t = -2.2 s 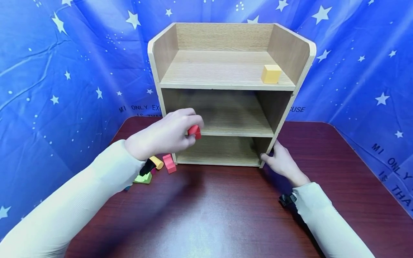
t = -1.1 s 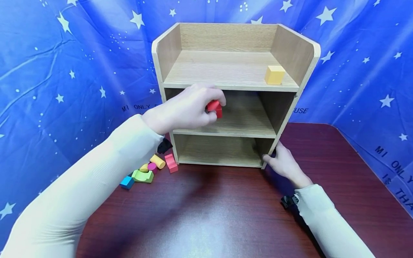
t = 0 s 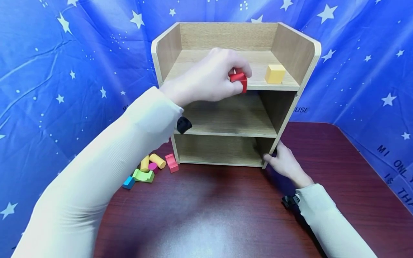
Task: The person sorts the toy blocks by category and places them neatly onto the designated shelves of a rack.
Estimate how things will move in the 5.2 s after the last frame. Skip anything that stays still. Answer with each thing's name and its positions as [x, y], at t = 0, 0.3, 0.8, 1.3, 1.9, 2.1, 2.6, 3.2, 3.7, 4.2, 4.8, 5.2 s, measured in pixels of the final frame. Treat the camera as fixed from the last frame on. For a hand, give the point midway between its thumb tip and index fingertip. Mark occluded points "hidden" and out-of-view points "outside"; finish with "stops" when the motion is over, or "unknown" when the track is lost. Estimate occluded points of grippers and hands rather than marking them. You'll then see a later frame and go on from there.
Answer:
red cube block: [239, 82] [243, 75] stops
left hand: [248, 79] [249, 70] [249, 67] [251, 68] [251, 68] [251, 67] [242, 69] [227, 74] [222, 84] [206, 101] [191, 119] [178, 129]

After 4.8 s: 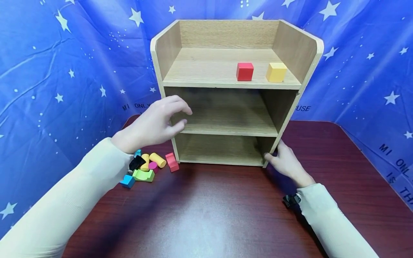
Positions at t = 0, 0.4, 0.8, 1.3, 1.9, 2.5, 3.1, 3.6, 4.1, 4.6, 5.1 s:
left hand: [190, 118] [178, 128] [171, 136] [158, 144] [151, 152] [142, 157] [138, 164] [133, 177] [133, 182] [132, 185] [132, 185]

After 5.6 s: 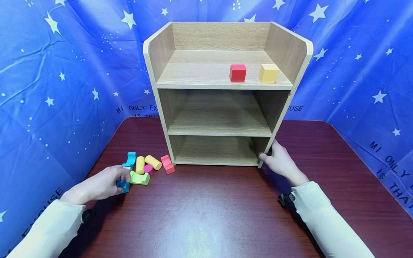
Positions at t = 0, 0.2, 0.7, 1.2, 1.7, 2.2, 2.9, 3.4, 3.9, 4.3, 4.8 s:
blue cube block: [123, 186] [122, 186] [122, 182] [125, 175] [134, 171] [142, 167] [155, 160] [165, 154] [174, 146] [182, 135] [189, 119]
left hand: [127, 188] [126, 187] [127, 183] [130, 176] [139, 172] [147, 169] [160, 164] [170, 157] [178, 148] [186, 136] [195, 118]

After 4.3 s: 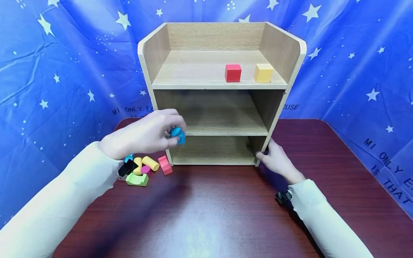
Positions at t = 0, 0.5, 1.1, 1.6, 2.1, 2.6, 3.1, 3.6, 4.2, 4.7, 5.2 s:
blue cube block: [178, 135] [185, 119] [193, 98] [199, 86] [206, 76] [209, 73] stops
left hand: [182, 136] [191, 118] [199, 95] [206, 82] [212, 71] [215, 68] [218, 67] [213, 67] [212, 64] [204, 67] [197, 70]

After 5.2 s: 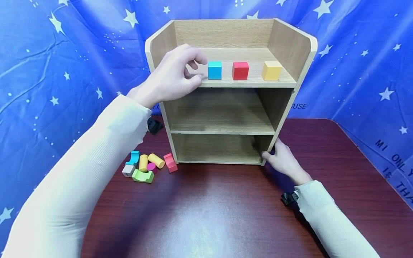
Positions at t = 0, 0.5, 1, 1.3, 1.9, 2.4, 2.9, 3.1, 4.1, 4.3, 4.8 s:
left hand: [204, 68] [199, 77] [191, 93] [186, 105] [175, 130] [167, 143] [162, 151] [158, 153] [141, 160] [138, 160] [134, 163]

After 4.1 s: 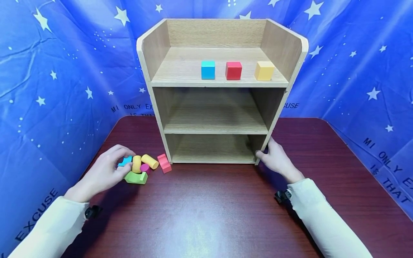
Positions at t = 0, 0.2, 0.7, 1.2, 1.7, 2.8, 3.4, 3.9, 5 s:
left hand: [134, 161] [130, 162] [126, 164] [123, 166] [121, 168] [125, 171] stops

